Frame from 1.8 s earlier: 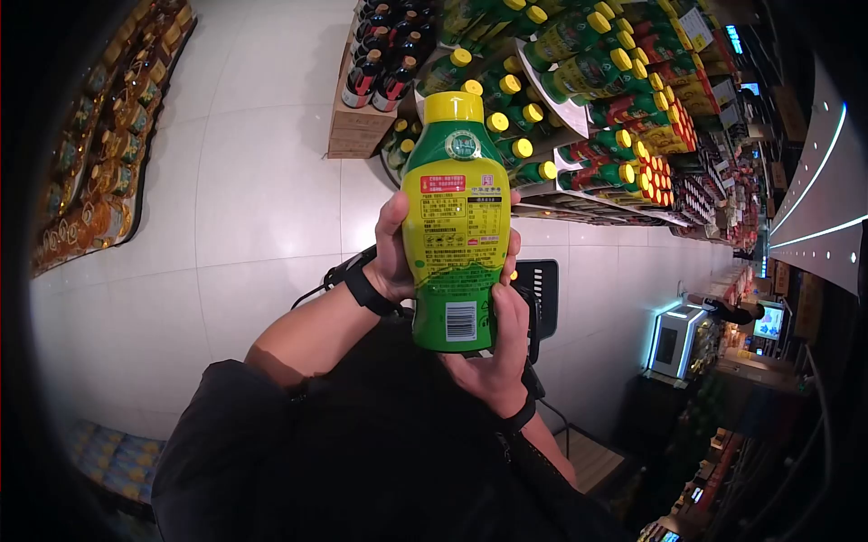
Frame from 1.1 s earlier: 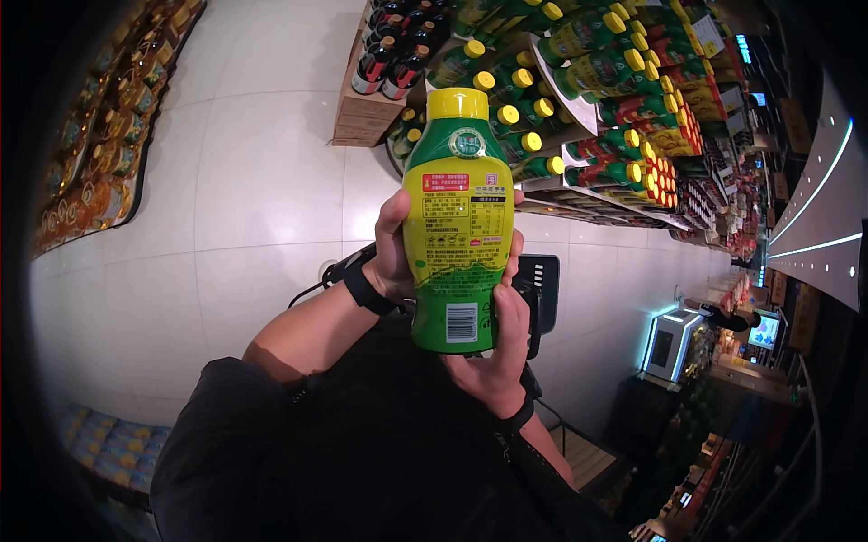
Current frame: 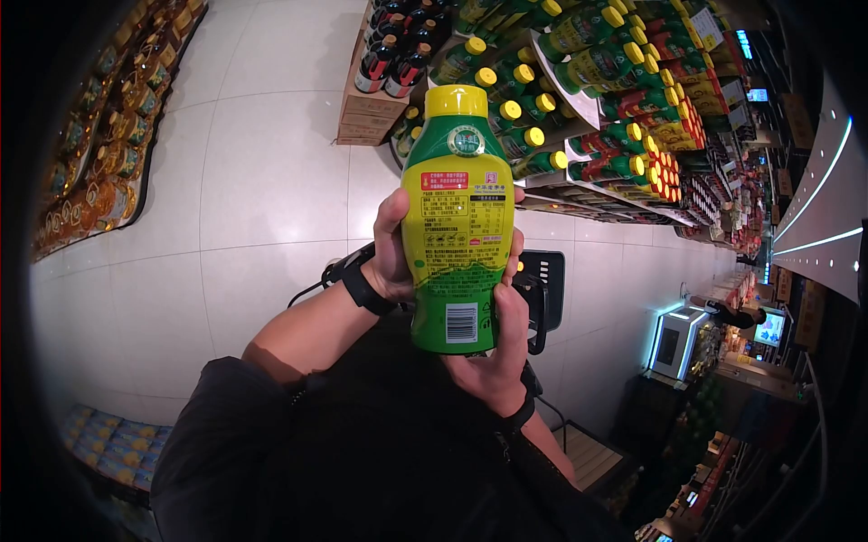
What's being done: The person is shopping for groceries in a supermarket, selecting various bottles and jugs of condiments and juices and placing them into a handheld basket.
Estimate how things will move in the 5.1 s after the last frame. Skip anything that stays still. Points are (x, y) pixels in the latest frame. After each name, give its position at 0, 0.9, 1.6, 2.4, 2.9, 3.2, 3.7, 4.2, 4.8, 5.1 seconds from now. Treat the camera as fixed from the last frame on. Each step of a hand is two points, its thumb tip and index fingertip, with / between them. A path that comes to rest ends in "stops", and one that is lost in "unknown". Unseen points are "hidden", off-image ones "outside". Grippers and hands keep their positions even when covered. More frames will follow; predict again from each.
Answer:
green and yellow seasoning bottle: (458, 221) (454, 219) (451, 211) (455, 212) (515, 292) (539, 294) (578, 312) (540, 300) (485, 265) (478, 264)
left hand: (387, 183)/(518, 194) (384, 178)/(513, 193) (381, 165)/(509, 182) (466, 231)/(502, 190) (520, 323)/(562, 268) (557, 320)/(588, 279) (584, 313)/(608, 291) (557, 304)/(559, 282) (546, 302)/(547, 281) (548, 300)/(542, 281)
right hand: (444, 336)/(499, 286) (440, 334)/(494, 281) (436, 325)/(492, 268) (471, 326)/(532, 258) (566, 317)/(587, 286) (595, 311)/(589, 301) (615, 328)/(605, 321) (561, 305)/(559, 309) (495, 266)/(500, 270) (485, 263)/(494, 266)

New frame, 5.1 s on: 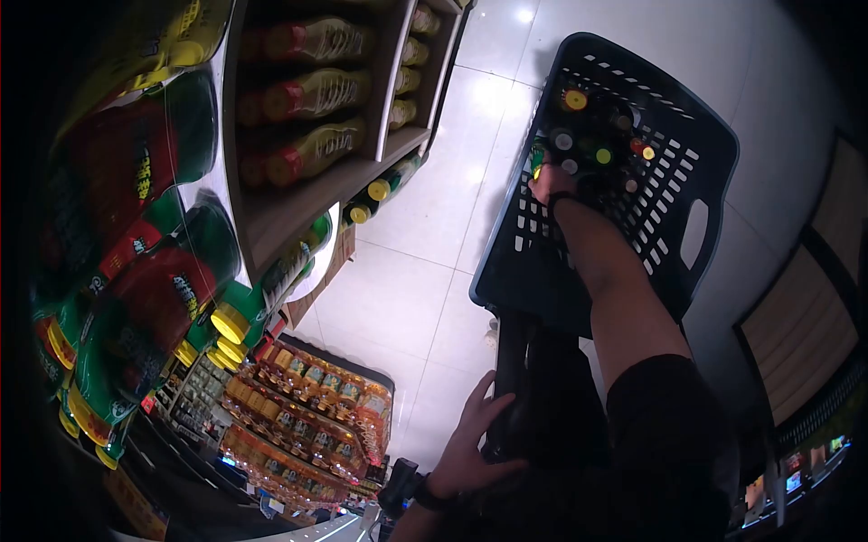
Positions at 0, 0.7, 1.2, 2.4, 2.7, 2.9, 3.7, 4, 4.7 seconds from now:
dark plastic shopping basket: (604, 183) (604, 183) (595, 250) (533, 368) (464, 379) (425, 401) (424, 389) (394, 417) (349, 405)
left hand: (525, 462)/(514, 396) (508, 461)/(490, 401) (436, 442)/(433, 425) (449, 465)/(452, 459) (431, 455)/(434, 449) (400, 458)/(402, 452) (335, 443)/(340, 437) (312, 431)/(316, 424) (283, 417)/(286, 413)
right hand: (532, 181)/(549, 154) (564, 232)/(574, 220) (566, 313)/(569, 313) (552, 433)/(560, 418) (464, 425)/(471, 412) (396, 414)/(399, 403) (457, 445)/(467, 442) (425, 465)/(437, 461) (357, 439)/(367, 437)

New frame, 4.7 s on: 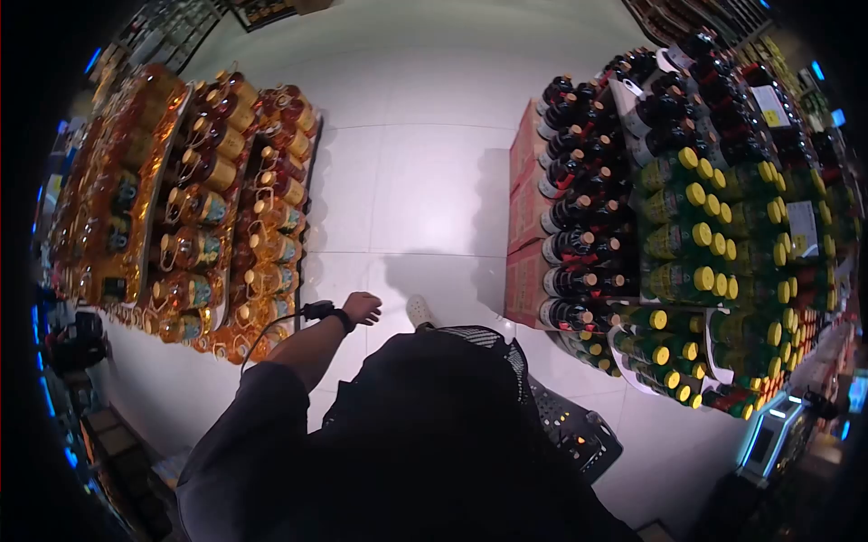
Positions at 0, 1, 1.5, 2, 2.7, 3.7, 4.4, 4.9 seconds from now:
dark plastic shopping basket: (572, 434) (507, 355) (460, 342) (455, 300) (448, 213) (474, 139) (470, 139) (456, 215)
left hand: (379, 302)/(380, 303) (398, 144)/(397, 152) (446, 112)/(446, 119) (386, 72)/(385, 79) (417, 46)/(417, 52) (499, 40)/(498, 47) (472, 36)/(474, 43) (485, 46)/(483, 52)
right hand: (559, 458)/(560, 461) (417, 381)/(418, 385) (358, 351)/(378, 358) (385, 304)/(389, 315) (410, 210)/(411, 224) (463, 121)/(462, 133) (459, 131)/(449, 134) (422, 224)/(418, 227)

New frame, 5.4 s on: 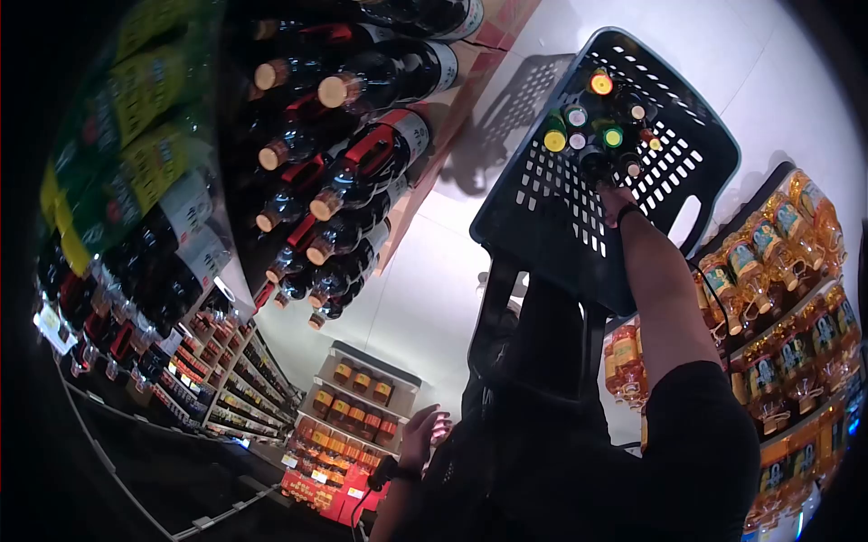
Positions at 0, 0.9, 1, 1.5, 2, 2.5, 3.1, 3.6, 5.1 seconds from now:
large dark soy sauce bottle: (595, 167) (590, 183) (586, 186) (582, 276) (356, 539) (278, 469) (257, 446) (187, 391) (200, 334)
left hand: (437, 419)/(439, 408) (448, 428)/(453, 416) (446, 430)/(450, 418) (420, 409)/(426, 397) (329, 423)/(333, 403) (277, 445)/(295, 457) (269, 433)/(272, 435) (354, 371)/(359, 357) (396, 379)/(404, 369)
right hand: (598, 181)/(605, 200) (593, 192)/(604, 204) (592, 203)/(605, 213) (606, 296)/(640, 291) outside (222, 502)/(247, 513) (211, 478)/(223, 492) (168, 426)/(158, 414) (175, 377)/(168, 358)

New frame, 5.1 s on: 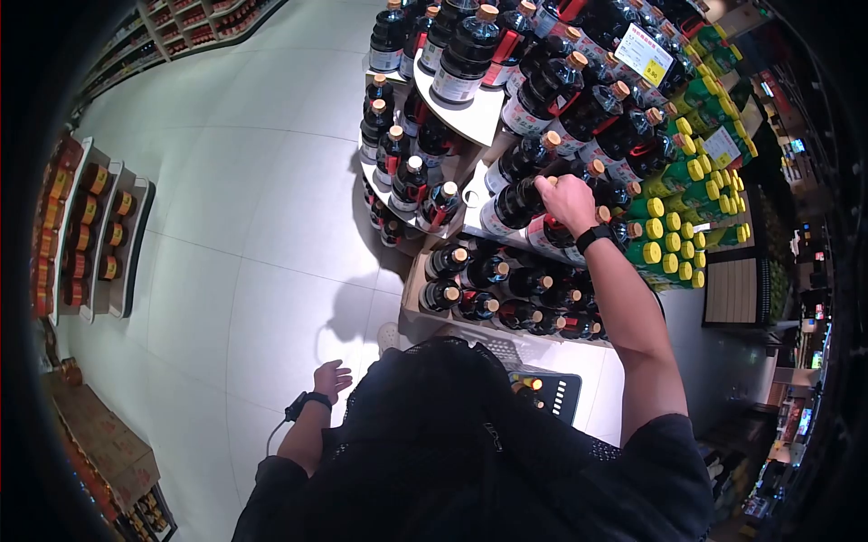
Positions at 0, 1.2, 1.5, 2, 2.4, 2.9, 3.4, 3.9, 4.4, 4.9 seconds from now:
dark plastic shopping basket: (545, 397) (545, 397) (533, 415) (536, 426) (521, 432) (470, 419) (429, 407) (417, 392) (395, 377) (390, 376)
left hand: (338, 361)/(342, 363) (329, 371)/(331, 371) (325, 359)/(327, 359) (326, 413)/(325, 408) (284, 442)/(283, 433) (226, 405)/(228, 397) (199, 326)/(203, 326) (186, 307)/(189, 302) (230, 205)/(234, 209) (250, 210)/(251, 214)
right hand: (541, 181)/(557, 194) (585, 332)/(574, 348) (508, 443)/(511, 445) (506, 454)/(506, 455) (487, 458)/(487, 460) (439, 456)/(440, 455) (383, 443)/(385, 442) (344, 408)/(346, 412) (315, 384)/(320, 388) (328, 384)/(332, 384)

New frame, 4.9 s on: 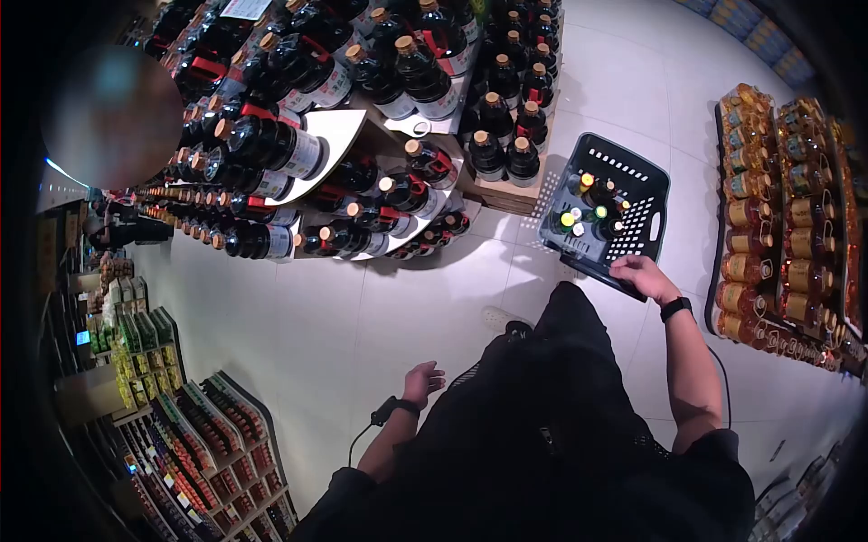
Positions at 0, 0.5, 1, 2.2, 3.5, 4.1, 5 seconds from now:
soy sauce jug with red handle: (608, 225) (608, 225) (610, 220) (614, 196) (324, 172) (324, 105) (284, 105)
left hand: (432, 364)/(437, 364) (491, 357)/(488, 354) (523, 311)/(521, 316) (469, 312)/(473, 305) (311, 226)/(347, 197) (338, 165)/(346, 151) (324, 151)/(334, 145)
right hand: (615, 272)/(615, 270) (622, 213)/(621, 218) (611, 215)/(616, 232) (644, 194)/(663, 202) (251, 140)/(286, 79) (292, 57)/(286, 44) (269, 74)/(264, 72)

